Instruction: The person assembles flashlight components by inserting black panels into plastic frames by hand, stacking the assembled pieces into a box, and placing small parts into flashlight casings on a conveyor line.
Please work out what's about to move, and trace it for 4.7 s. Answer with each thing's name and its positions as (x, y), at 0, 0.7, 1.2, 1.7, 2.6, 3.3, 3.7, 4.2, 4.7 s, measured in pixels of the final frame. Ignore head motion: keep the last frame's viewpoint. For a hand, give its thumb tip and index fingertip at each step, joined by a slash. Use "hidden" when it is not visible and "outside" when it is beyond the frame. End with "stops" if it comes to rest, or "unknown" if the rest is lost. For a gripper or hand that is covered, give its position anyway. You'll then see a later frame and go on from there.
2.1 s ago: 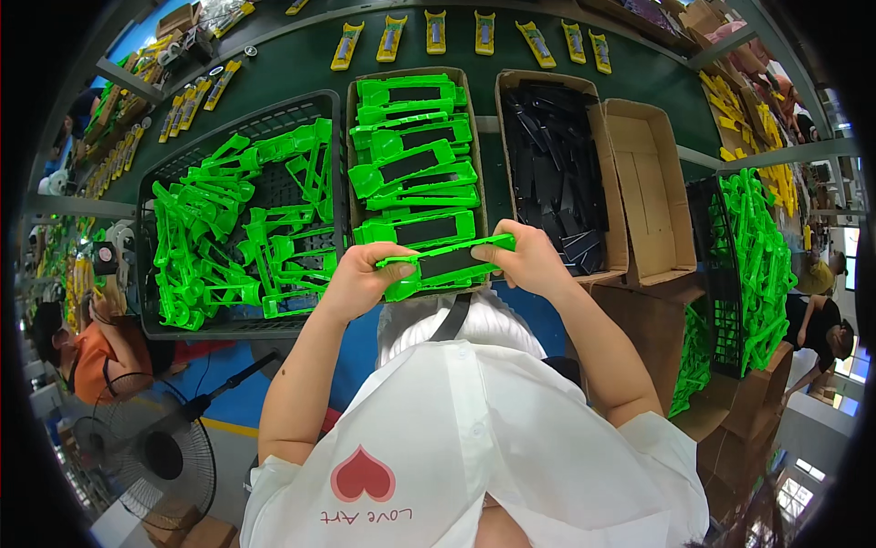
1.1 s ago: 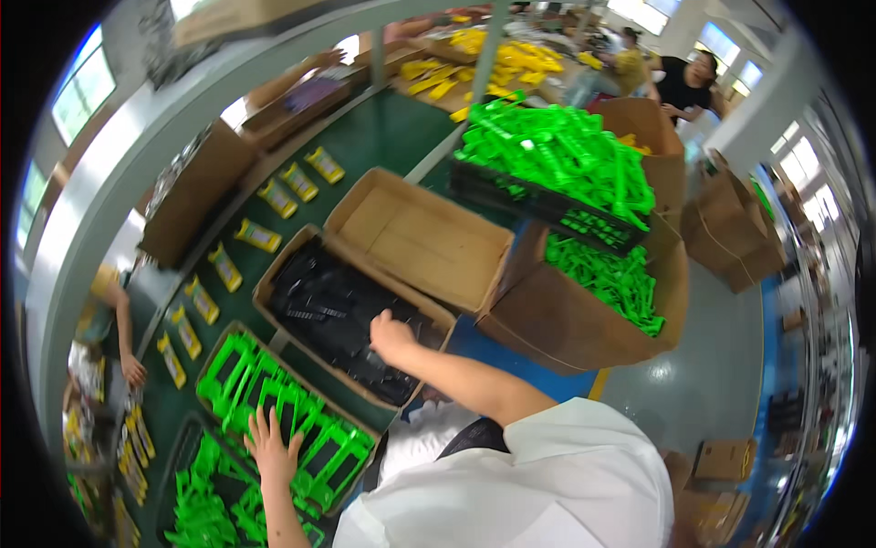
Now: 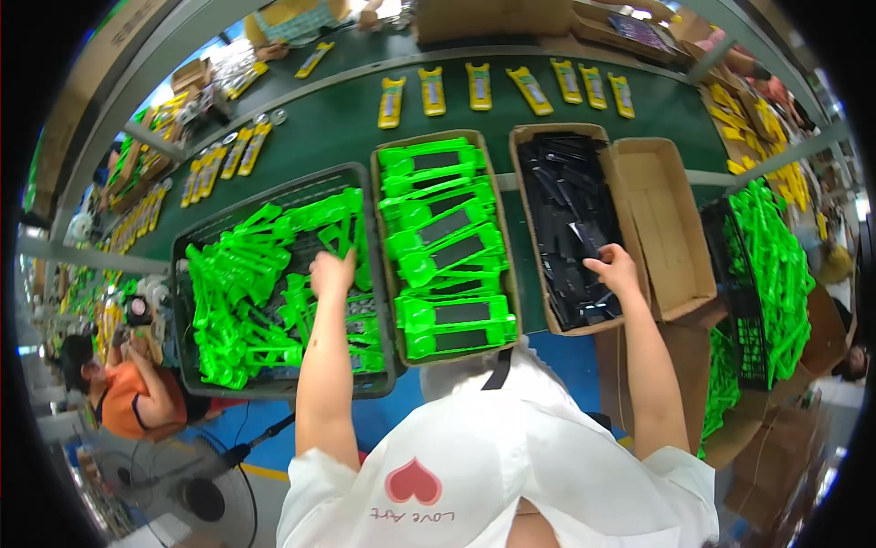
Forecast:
green plastic flashlight frame: hidden (230, 291) (490, 251) (447, 246) (457, 314) (463, 320) (468, 308) (413, 195) (437, 200)
black rectangular panel: (593, 240) (579, 242) (540, 260) (495, 279) (465, 313) (469, 318) (484, 308) (423, 192) (446, 198)
left hand: (351, 256)/(326, 271) (234, 314)/(229, 306) (466, 293)/(486, 277) (446, 296)/(458, 273) (423, 324)/(428, 319) (433, 329)/(435, 318) (479, 306)/(465, 305) (442, 206)/(434, 176) (293, 259)/(289, 259)
right hand: (581, 260)/(595, 253) (579, 249)/(587, 249) (530, 267)/(521, 266) (518, 282)/(517, 264) (496, 307)/(511, 318) (492, 304)/(515, 300) (476, 325)/(498, 288) (585, 245)/(595, 231) (583, 243)/(584, 245)

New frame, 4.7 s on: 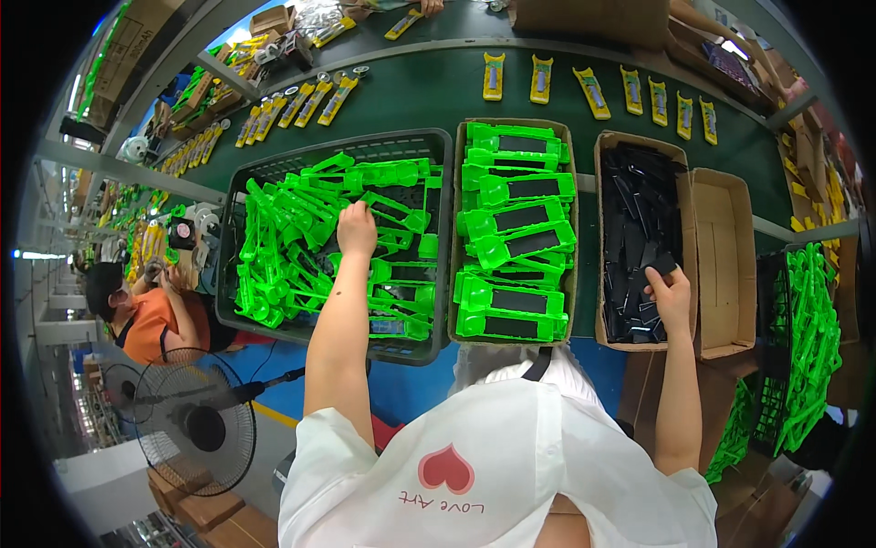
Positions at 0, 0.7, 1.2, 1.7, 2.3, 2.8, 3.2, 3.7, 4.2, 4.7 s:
green plastic flashlight frame: hidden (332, 196) (516, 230) (536, 216) (542, 225) (537, 282) (532, 298) (543, 302) (547, 297) (525, 288)
black rectangular panel: (660, 267) (571, 289) (544, 276) (554, 272) (556, 282) (555, 298) (544, 298) (549, 301) (552, 298) (610, 302)
left hand: (366, 207)/(361, 206) (340, 219)/(319, 203) (526, 290)/(522, 282) (537, 289)/(529, 280) (538, 292)/(537, 282) (507, 288)/(513, 280) (510, 297)/(515, 294) (512, 300)/(519, 294) (507, 297)/(516, 289) (488, 291)/(498, 284)
right hand: (650, 266)/(649, 269) (598, 288)/(596, 273) (575, 262)/(567, 249) (575, 259)/(580, 259) (582, 272)/(579, 283) (581, 297)/(579, 304) (567, 298)/(572, 308) (565, 304)/(585, 304) (606, 289)/(593, 295) (628, 305)/(622, 313)

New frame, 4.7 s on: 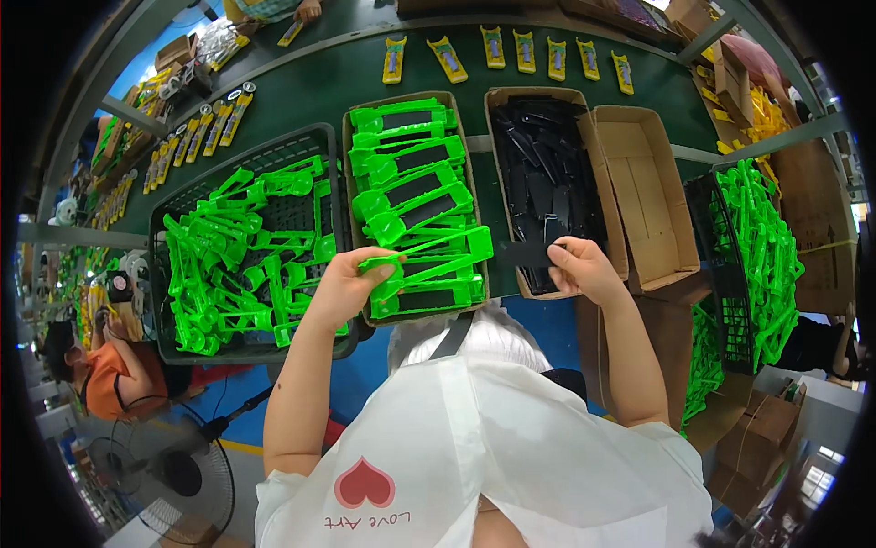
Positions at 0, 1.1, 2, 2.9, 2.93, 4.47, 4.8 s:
green plastic flashlight frame: (428, 258) (455, 285) (418, 264) stops
black rectangular panel: (526, 253) (460, 284) (424, 263) (422, 270) stops
green plastic flashlight frame: hidden hidden hidden (277, 224) (274, 223) (447, 269) (452, 277)
black rectangular panel: hidden hidden hidden (530, 195) (530, 195) (458, 266) (457, 276)
left hand: (392, 269)/(402, 260) (432, 296)/(432, 287) (408, 293)/(401, 242) (265, 255)/(268, 255) (261, 257)/(264, 255) (423, 276)/(427, 268) (432, 286)/(422, 278)
right hand: (545, 252)/(541, 262) (481, 276)/(501, 282) (452, 296)/(464, 274) (519, 213)/(539, 202) (517, 216)/(538, 202) (487, 262)/(509, 257) (482, 268)/(503, 268)

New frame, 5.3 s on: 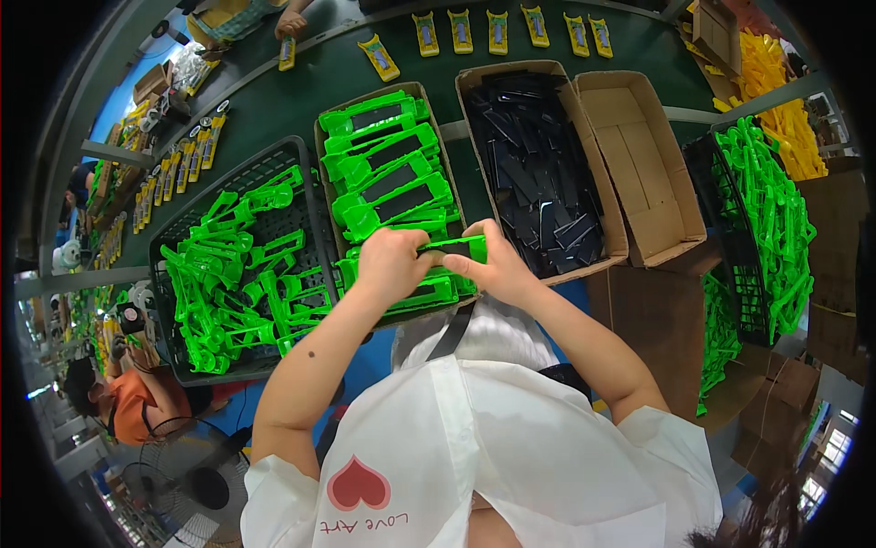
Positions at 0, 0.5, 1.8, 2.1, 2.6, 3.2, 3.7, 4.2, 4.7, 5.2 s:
green plastic flashlight frame: (431, 253) (365, 146) (385, 159) stops
black rectangular panel: (449, 249) (374, 143) (392, 155) stops
green plastic flashlight frame: hidden hidden (392, 240) (430, 270) (427, 266) (421, 279) (420, 264) (403, 270) (378, 208) (376, 203)
black rectangular panel: hidden hidden (455, 257) (447, 267) (439, 264) (428, 277) (430, 262) (410, 264) (387, 206) (385, 200)
left hand: (437, 253)/(415, 252) (362, 134)/(358, 113) (348, 263)/(352, 250) (398, 279)/(406, 271) (397, 274)/(404, 270) (384, 285)/(393, 279) (406, 277)/(391, 269) (403, 278)/(393, 269) (420, 327)/(415, 329) (427, 313)/(425, 309)
right hand: (448, 260)/(469, 238) (519, 194)/(530, 182) (472, 256)/(479, 264) (462, 263)/(472, 270) (452, 259)/(472, 256) (448, 267)/(483, 256) (447, 261)/(473, 244) (435, 266)/(445, 252) (421, 199)/(421, 183) (410, 195)/(414, 178)

